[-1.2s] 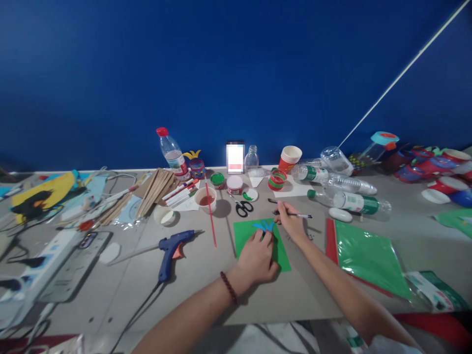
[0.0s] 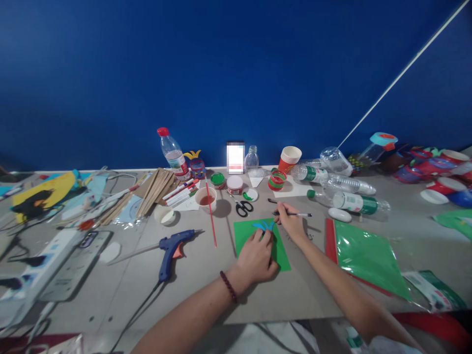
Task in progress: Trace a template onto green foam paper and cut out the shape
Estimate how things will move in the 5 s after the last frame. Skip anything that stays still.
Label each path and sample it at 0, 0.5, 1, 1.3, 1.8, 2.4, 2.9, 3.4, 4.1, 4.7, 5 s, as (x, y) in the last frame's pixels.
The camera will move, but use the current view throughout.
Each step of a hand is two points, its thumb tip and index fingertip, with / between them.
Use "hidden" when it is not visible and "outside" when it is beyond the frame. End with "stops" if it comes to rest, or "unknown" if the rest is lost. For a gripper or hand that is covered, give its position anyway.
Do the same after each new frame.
black and white pen: (296, 215) (297, 215) (288, 216) (287, 215) (286, 215) (283, 213) (280, 210) (273, 207) stops
right hand: (278, 202)/(276, 213) (278, 202)/(276, 213) (264, 208)/(271, 220) (267, 211)/(275, 222) (267, 213)/(276, 223) (264, 211)/(272, 221) (262, 210)/(270, 219) (255, 210)/(262, 218) (252, 210)/(258, 218) stops

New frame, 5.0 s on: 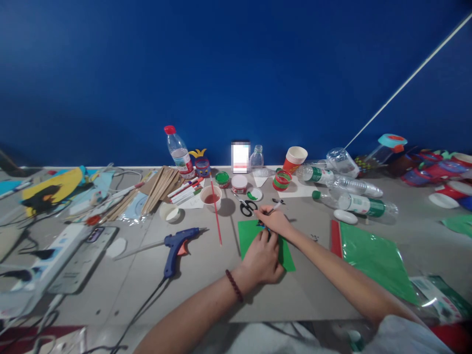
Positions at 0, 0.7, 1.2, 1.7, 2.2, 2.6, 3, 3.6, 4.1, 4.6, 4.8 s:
black and white pen: (275, 207) (279, 214) (277, 217) (280, 217) (282, 219) (285, 221) stops
left hand: (284, 265)/(275, 245) (285, 268)/(278, 239) (284, 267)/(278, 241) (284, 267)/(278, 241) (284, 266)/(278, 240) (276, 255)/(273, 246) (267, 246)/(263, 233) (270, 248)/(263, 240) (270, 251)/(263, 245) stops
right hand: (255, 211)/(262, 220) (257, 213)/(264, 223) (257, 215)/(264, 225) (261, 215)/(267, 225) (263, 216)/(271, 226) (264, 216)/(271, 227) (264, 216)/(270, 227) (265, 216)/(272, 228) stops

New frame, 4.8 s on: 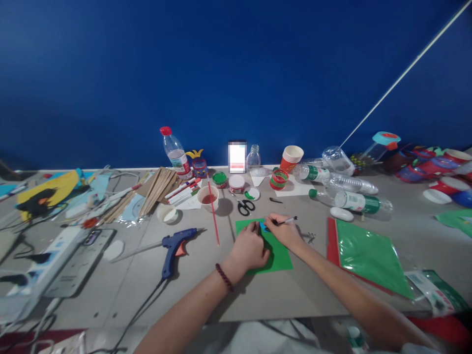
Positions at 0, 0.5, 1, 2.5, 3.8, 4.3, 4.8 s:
blue crown-shaped template: (263, 227) (263, 227) (263, 227) (263, 227) (263, 227) (269, 225) (277, 214)
black and white pen: (285, 221) (285, 221) (283, 226) (285, 225) (302, 224) (284, 234) (291, 227)
left hand: (268, 250)/(260, 243) (268, 250)/(259, 241) (268, 251)/(260, 241) (262, 243)/(263, 227) (261, 245)/(263, 228) (265, 237)/(265, 220) (266, 239)/(261, 213)
right hand: (265, 217)/(272, 229) (264, 217)/(270, 228) (264, 219)/(272, 230) (266, 221)/(274, 231) (280, 215)/(283, 227) (269, 229)/(268, 212) (282, 219)/(278, 210)

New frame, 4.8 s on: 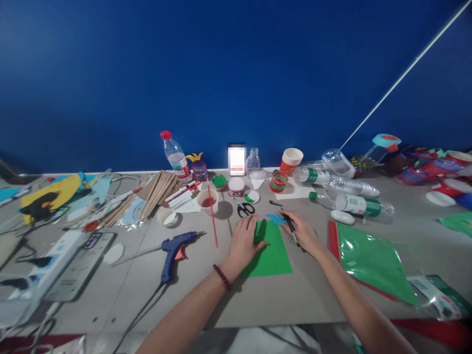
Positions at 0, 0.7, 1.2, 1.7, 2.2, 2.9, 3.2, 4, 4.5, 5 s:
blue crown-shaped template: (276, 218) (288, 210) stops
black and white pen: (291, 230) (297, 222) (285, 212) (285, 215) (299, 232) (296, 231) (297, 236) (283, 202) (287, 201) (287, 201)
black pen cap: (276, 204) (276, 204) (275, 203) (273, 205) (268, 230) (266, 233) (272, 237) (274, 200) (270, 196) (270, 196)
left hand: (266, 243)/(261, 217) (269, 247)/(261, 220) (269, 250)/(264, 226) (267, 241)/(266, 224) (265, 232)/(268, 229) (268, 235)/(269, 234) (269, 237)/(269, 239) (273, 256)/(264, 224) (274, 257)/(266, 230) (276, 262)/(267, 232)
right hand: (281, 222)/(278, 213) (296, 217)/(288, 205) (287, 204)/(283, 199) (278, 208)/(276, 203) (281, 225)/(274, 222) (288, 217)/(274, 227) (283, 223)/(281, 249) (287, 203)/(280, 201) (265, 206)/(264, 206) (247, 213)/(249, 212)

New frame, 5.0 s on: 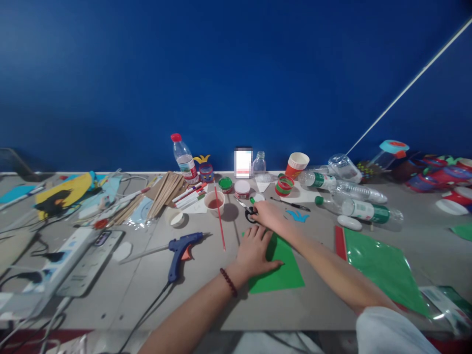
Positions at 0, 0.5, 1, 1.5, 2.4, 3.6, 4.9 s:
green foam sheet: (274, 260) (276, 260) (277, 259) (276, 261) (292, 256) (278, 277) (276, 279)
black-handled scissors: (249, 210) (279, 217) (290, 220) (296, 219) (309, 210) (269, 225) (267, 227)
white jar lid with green smear: (257, 199) (257, 199) (257, 199) (257, 199) (257, 199) (257, 199) (229, 173)
left hand: (282, 266)/(273, 235) (286, 272)/(276, 235) (284, 268)/(276, 234) (283, 266)/(280, 234) (278, 240)/(270, 242) (268, 243)/(272, 240) (267, 243)/(272, 239)
right hand: (253, 216)/(255, 214) (283, 223)/(282, 219) (281, 228)/(287, 220) (286, 229)/(290, 219) (296, 218)/(299, 212) (275, 223)/(273, 225) (226, 178)/(229, 170)

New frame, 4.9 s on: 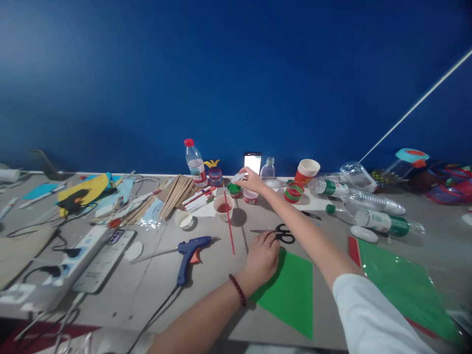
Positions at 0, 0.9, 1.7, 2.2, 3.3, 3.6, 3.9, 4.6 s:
green foam sheet: (285, 289) (285, 289) (284, 282) (291, 270) (280, 240) (278, 221) (276, 225) (278, 210)
black-handled scissors: (278, 233) (278, 233) (278, 232) (290, 225) (321, 220) (319, 223) (318, 237) (296, 268)
left hand: (276, 251)/(281, 247) (276, 252)/(281, 245) (279, 251)/(281, 251) (276, 240)/(280, 241) unknown
right hand: (236, 183)/(239, 175) (232, 193)/(235, 185) (283, 230)/(280, 229) (296, 228)/(293, 224) (306, 230)/(304, 224) (302, 224)/(304, 221) (298, 235)/(302, 232) (284, 271)/(283, 269)

